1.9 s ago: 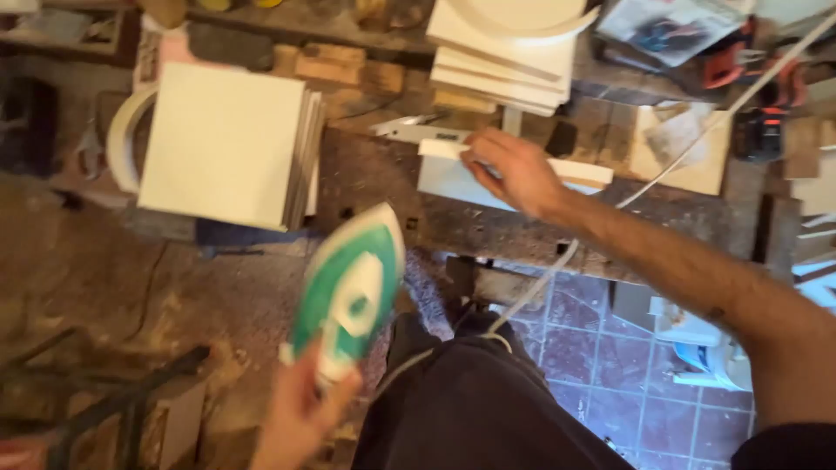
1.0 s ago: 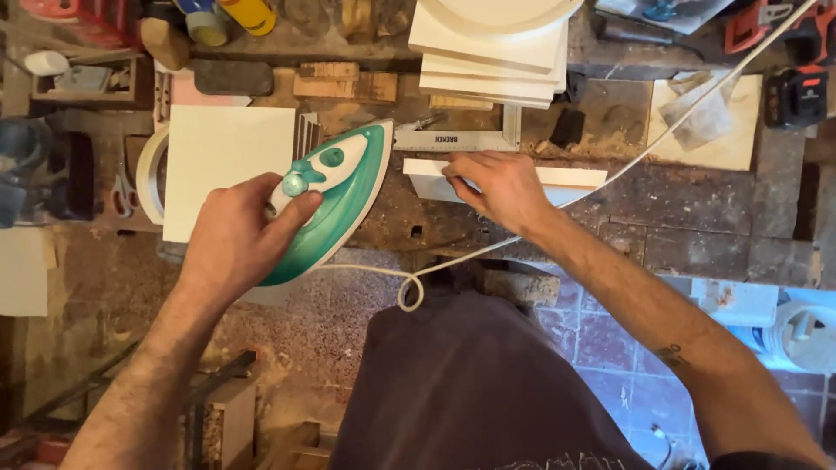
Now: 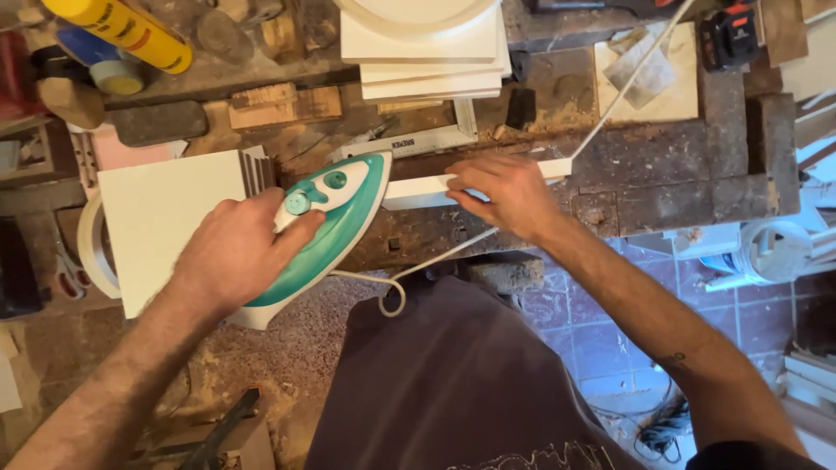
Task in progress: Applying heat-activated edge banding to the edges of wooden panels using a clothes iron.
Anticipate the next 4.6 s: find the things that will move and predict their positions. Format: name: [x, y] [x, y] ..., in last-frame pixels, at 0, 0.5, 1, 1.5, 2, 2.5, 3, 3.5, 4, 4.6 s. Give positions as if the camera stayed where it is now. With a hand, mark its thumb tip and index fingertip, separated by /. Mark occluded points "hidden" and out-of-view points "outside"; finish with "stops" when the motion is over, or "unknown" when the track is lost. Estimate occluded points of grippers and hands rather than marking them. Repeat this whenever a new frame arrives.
teal and white clothes iron: [313, 228] [315, 222] [322, 216] [370, 202] [419, 190] [466, 186] [517, 178] [588, 174] [574, 174] [456, 191]
white panel with edge banding: [475, 185] [477, 183] [478, 186] [487, 185] [518, 183] [533, 183] [550, 182] hidden hidden [502, 187]
left hand: [319, 215]/[280, 237] [321, 210]/[280, 235] [326, 207]/[287, 229] [382, 203]/[337, 212] [434, 195]/[384, 197] [486, 189]/[432, 187] [538, 182]/[484, 174] [601, 180]/[555, 164] [588, 183]/[544, 168] [458, 202]/[420, 194]
right hand: [451, 190]/[453, 192] [463, 187]/[471, 189] [492, 186]/[494, 185] [520, 186]/[522, 185] [559, 187]/[560, 184] [564, 187]/[566, 182] [540, 191]/[548, 185] [547, 184]/[551, 195] [544, 187]/[545, 194] [539, 191]/[544, 180]

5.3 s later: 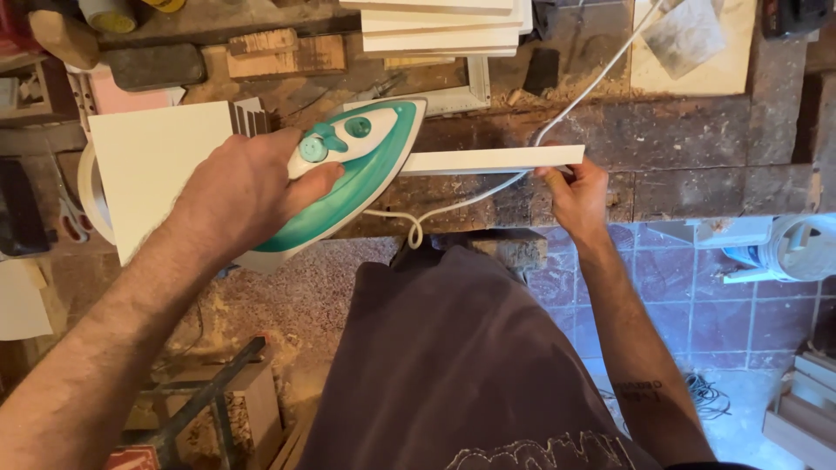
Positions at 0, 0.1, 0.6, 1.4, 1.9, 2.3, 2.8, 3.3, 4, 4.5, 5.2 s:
teal and white clothes iron: [332, 172] [326, 170] [358, 155] [400, 156] [473, 159] [549, 163] [556, 164] [546, 166] [549, 157] [474, 159] [383, 160]
white panel with edge banding: [481, 161] [482, 160] [483, 161] [503, 160] [553, 158] hidden hidden hidden hidden [535, 158] [487, 162]
left hand: [338, 177]/[292, 183] [325, 178]/[291, 178] [353, 175]/[345, 138] [405, 172]/[375, 131] [487, 176]/[442, 153] [575, 183]/[530, 158] [580, 184]/[534, 159] [578, 174]/[529, 163] [576, 174]/[528, 151] [497, 165]/[444, 150] [396, 156]/[337, 153]

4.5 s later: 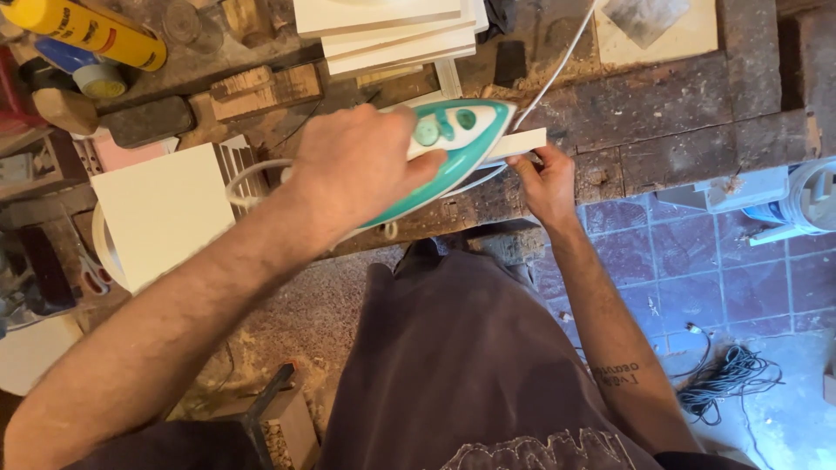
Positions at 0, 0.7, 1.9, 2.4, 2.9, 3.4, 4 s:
teal and white clothes iron: [426, 157] [341, 171] [383, 163] [497, 141] [474, 148] [316, 183] [302, 223]
white panel with edge banding: [504, 148] [459, 159] [469, 154] [500, 147] [534, 139] [455, 158] [453, 156]
left hand: [447, 159]/[397, 153] [351, 166]/[298, 172] [400, 163]/[359, 159] [523, 155]/[482, 147] [491, 149]/[454, 147] [325, 159]/[275, 198] [292, 238]/[275, 264]

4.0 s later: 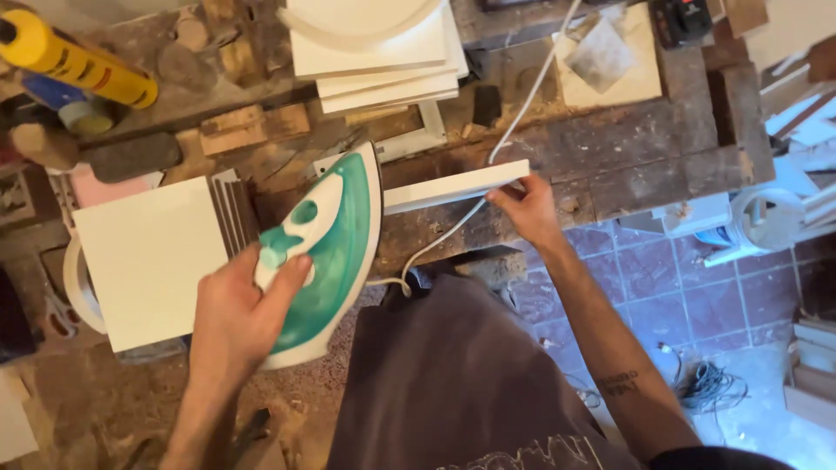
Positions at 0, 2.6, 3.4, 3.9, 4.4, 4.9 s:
teal and white clothes iron: [317, 251] hidden [352, 198] [504, 174] [530, 170] [532, 172]
white panel with edge banding: [441, 189] [437, 191] [469, 194] hidden hidden hidden
right hand: [489, 195]/[502, 169] [486, 196]/[494, 178] [505, 198]/[505, 187] stops

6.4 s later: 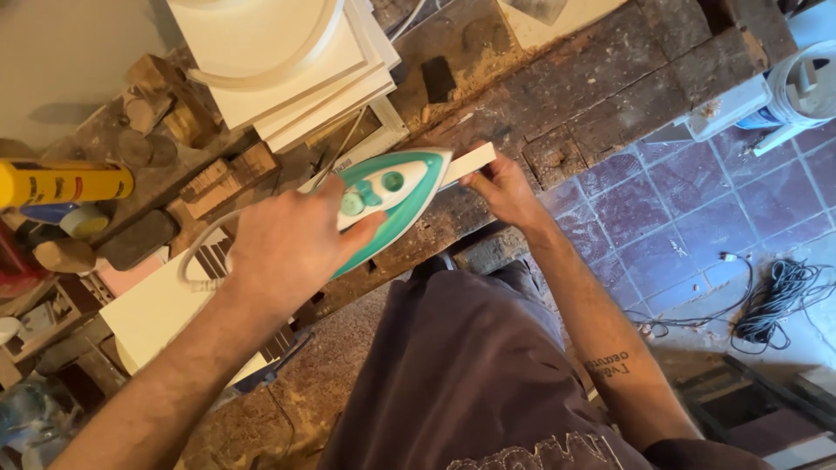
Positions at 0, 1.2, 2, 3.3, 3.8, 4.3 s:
teal and white clothes iron: [366, 210] [314, 228] [431, 177] [226, 262] [260, 284] [282, 289]
white panel with edge banding: [460, 167] [427, 182] hidden [448, 178] stops
left hand: [383, 219]/[334, 198] [330, 233]/[286, 224] [451, 183]/[414, 170] [239, 289]/[235, 291] [276, 306]/[260, 297] [312, 315]/[279, 308]
right hand: [461, 178]/[457, 174] [457, 174]/[453, 166] [452, 177]/[451, 172] [483, 170]/[479, 148] [485, 175]/[487, 158] [493, 187]/[503, 144]

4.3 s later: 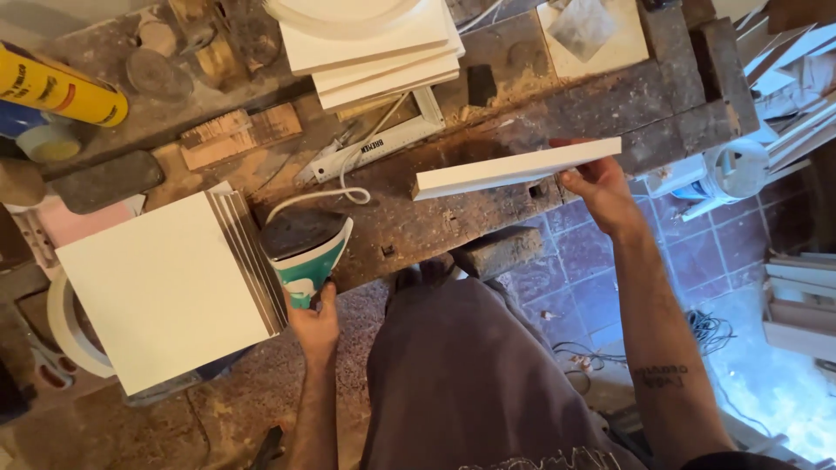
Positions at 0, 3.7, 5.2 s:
teal and white clothes iron: [307, 255] hidden [353, 203]
white panel with edge banding: [516, 167] [473, 164] [509, 140]
wooden block with drilled holes: hidden outside [569, 89]
left hand: [334, 287]/[300, 275] [431, 175]/[432, 157] [569, 75]/[528, 75]
right hand: [556, 178]/[570, 141] outside [548, 137]/[618, 82]

